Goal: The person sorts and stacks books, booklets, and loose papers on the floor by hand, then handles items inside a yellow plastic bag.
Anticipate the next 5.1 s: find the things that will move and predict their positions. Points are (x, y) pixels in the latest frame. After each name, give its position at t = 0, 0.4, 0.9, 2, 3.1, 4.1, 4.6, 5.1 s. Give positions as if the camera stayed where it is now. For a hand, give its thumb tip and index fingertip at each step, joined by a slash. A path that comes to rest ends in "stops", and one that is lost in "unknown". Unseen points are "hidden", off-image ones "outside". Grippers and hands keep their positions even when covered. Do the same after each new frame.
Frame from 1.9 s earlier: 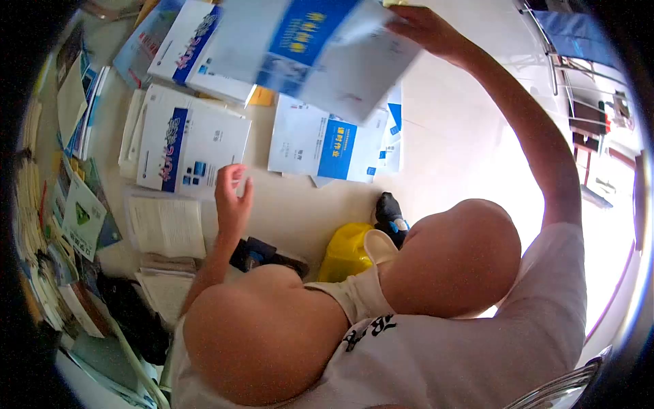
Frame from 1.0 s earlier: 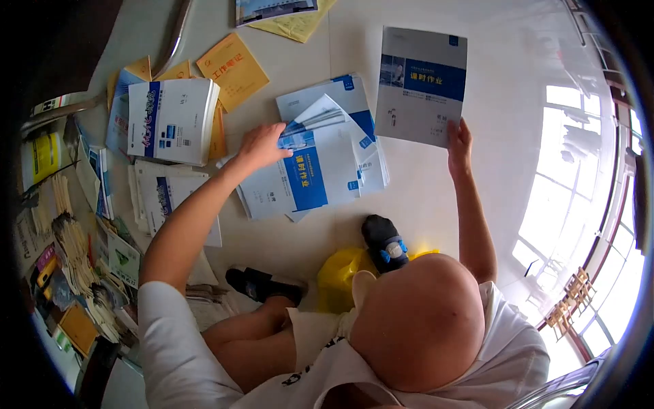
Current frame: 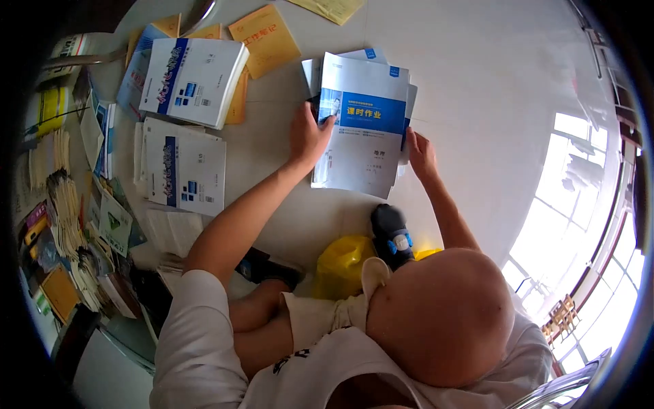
stack of blue-and-white workbooks: (361, 127) (357, 124) (396, 111) (370, 90) (360, 82) (342, 67) stops
stack of white books with navy stripe: (192, 81) (192, 81) (192, 81) (192, 81) (192, 81) (189, 81) (175, 87) (142, 94)
left hand: (332, 120)/(316, 109) (336, 110)/(324, 111) (363, 121)/(350, 93) (347, 94)/(329, 65) (268, 159)/(271, 149) (192, 211)/(193, 214) (177, 102)/(179, 100) (140, 103)/(138, 112)
right hand: (408, 130)/(404, 132) (382, 124)/(403, 116) (413, 123)/(413, 102) (388, 108)/(397, 87) (381, 64)/(386, 61) (197, 54)/(215, 46) (183, 65)/(202, 53) (169, 58)/(186, 51)

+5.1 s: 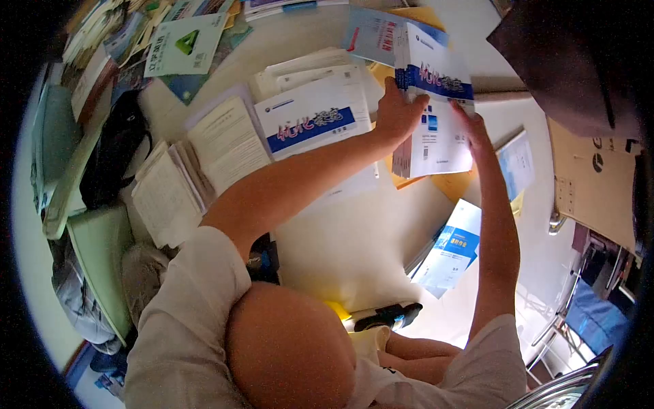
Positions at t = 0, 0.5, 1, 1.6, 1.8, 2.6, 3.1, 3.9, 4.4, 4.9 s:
stack of white books with navy stripe: (433, 102) (311, 135) (311, 138) (321, 133) (320, 132) (373, 246) (372, 242) (374, 256) stops
left hand: (422, 100)/(403, 89) (285, 143)/(277, 136) (294, 150)/(289, 151) (304, 144)/(284, 123) (303, 150)/(286, 123) (351, 252)/(349, 220) (342, 239)/(337, 225) unknown
right hand: (450, 105)/(448, 110) (340, 124)/(347, 117) (332, 134)/(357, 122) (333, 124)/(368, 114) (341, 122)/(363, 120) (395, 254)/(392, 242) (404, 249)/(404, 251) (429, 281)/(429, 275) (433, 284)/(429, 279) (452, 224)/(455, 223)

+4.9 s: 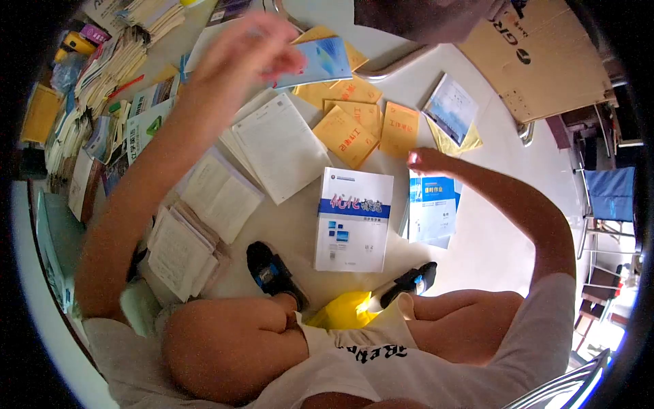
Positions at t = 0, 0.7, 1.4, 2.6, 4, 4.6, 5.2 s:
small orange notebook: (345, 136) (352, 130) (350, 195) (343, 197) (346, 194) (345, 196) (345, 190)
small orange notebook: (400, 130) (400, 130) (400, 130) (351, 183) hidden hidden hidden
small orange notebook: (360, 115) (360, 115) (360, 115) (360, 115) (351, 116) (364, 105) (354, 175)
left hand: (278, 51)/(288, 47) (339, 151)/(343, 124) (349, 189)/(349, 189) (344, 186)/(342, 185) stops
right hand: (407, 169)/(411, 169) (372, 135)/(376, 124) (410, 121)/(413, 107) (360, 162)/(366, 164) (363, 129)/(380, 125) (386, 102)/(383, 94) (361, 146)/(365, 152)

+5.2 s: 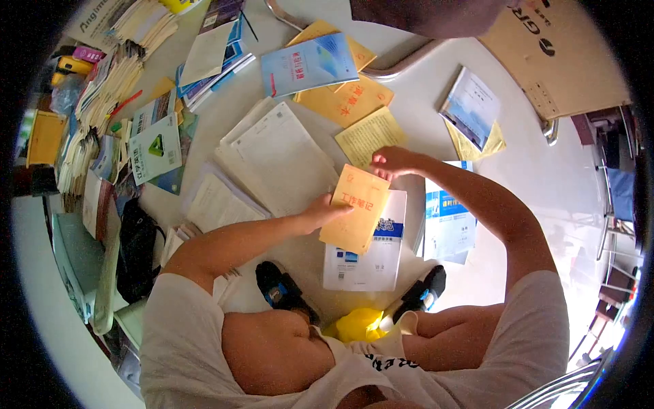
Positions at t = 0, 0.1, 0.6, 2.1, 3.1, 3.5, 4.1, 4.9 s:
small orange notebook: (355, 210) (355, 209) (356, 210) (354, 211) (360, 155) (356, 212) (352, 222) (350, 232)
small yellow handwritten notebook: (371, 137) (371, 137) (371, 137) (381, 129) (421, 132) hidden hidden hidden
light blue booklet: (309, 64) (309, 64) (307, 65) (413, 55) stops
large orange exercise book: (345, 100) (345, 100) (345, 100) (345, 100) (345, 100) (345, 100) (337, 102) (338, 112)
large orange exercise book: (335, 38) (335, 38) (335, 38) (335, 38) (335, 38) (335, 38) (335, 38) (325, 79)
left hand: (352, 208)/(350, 204) (352, 209)/(350, 204) (351, 208)/(349, 204) (352, 207)/(351, 204) (350, 148)/(346, 143) (352, 200)/(352, 183) (346, 217)/(345, 198) (346, 224)/(347, 203)
right hand: (370, 160)/(376, 166) (369, 129)/(373, 136) (336, 75)/(341, 79) (379, 132)/(395, 117) (384, 140)/(370, 131) (380, 107)/(386, 119) (373, 106)/(393, 99) (366, 88)/(370, 79)

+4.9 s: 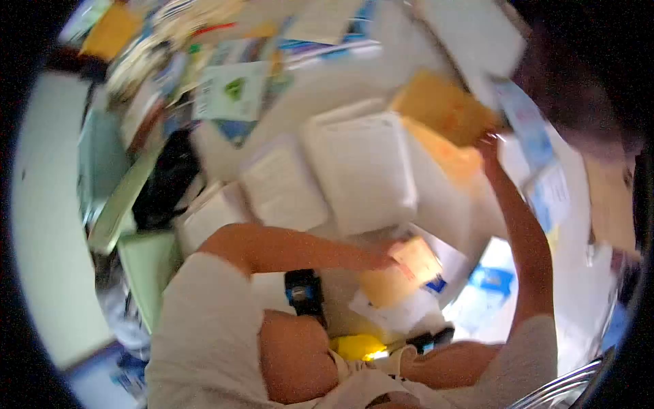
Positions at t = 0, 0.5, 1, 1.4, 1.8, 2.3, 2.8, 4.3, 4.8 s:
small orange notebook: (401, 271) (382, 265) (384, 266) (391, 269) (401, 269) stops
large orange exercise book: (441, 148) (458, 137) (458, 137) (458, 137) (458, 137) (458, 137) hidden hidden hidden
large orange exercise book: (445, 109) (438, 130) (438, 130) (438, 130) (438, 130) (438, 130) hidden hidden hidden
large yellow handwritten booklet: (549, 249) (549, 249) (536, 237) (539, 236) (580, 236) (482, 214) (452, 137) (484, 172) (459, 198)
left hand: (408, 269)/(416, 249) (394, 264)/(395, 249) (404, 267)/(403, 253) (409, 266)/(409, 252) (425, 259)/(430, 227) (449, 186)/(447, 180) (418, 114)/(412, 100) (468, 174)/(467, 162) (435, 204)/(434, 191)
right hand: (474, 136)/(480, 128) (536, 215)/(542, 211) (539, 240)/(555, 240) (551, 236)/(556, 236) (597, 242)/(601, 236) (505, 224)/(506, 206) (482, 150)/(485, 154) (512, 185)/(513, 180) (477, 174)/(479, 154)

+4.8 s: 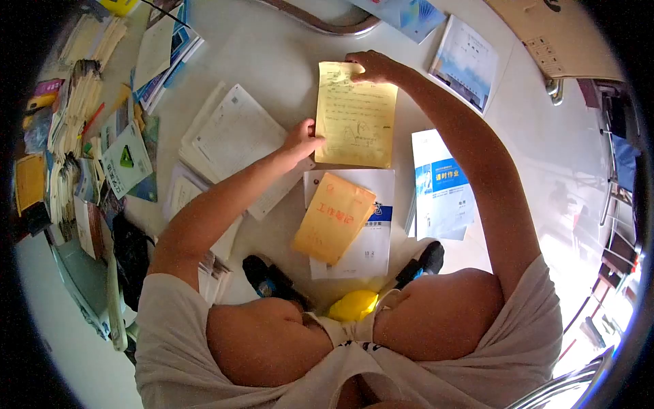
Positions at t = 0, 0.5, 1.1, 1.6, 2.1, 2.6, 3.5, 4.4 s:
small orange notebook: (333, 219) (336, 217) (362, 160) (356, 110) (329, 95) (329, 95) (329, 95) hidden
large yellow handwritten booklet: (356, 116) (351, 102) (351, 102) (351, 102) (351, 102) (351, 102) (351, 102) hidden
left hand: (325, 139)/(320, 127) (324, 222)/(321, 200) (307, 212)/(302, 202) (197, 204)/(180, 195) (194, 200)/(179, 188) (194, 200)/(179, 188) (177, 194)/(165, 186) (178, 198)/(167, 190)
right hand: (353, 82)/(345, 63) (355, 184)/(356, 171) (362, 133)/(361, 124) (355, 78)/(346, 55) (204, 148)/(187, 129) (201, 147)/(186, 130) (194, 150)/(180, 134) (137, 141)/(135, 126)

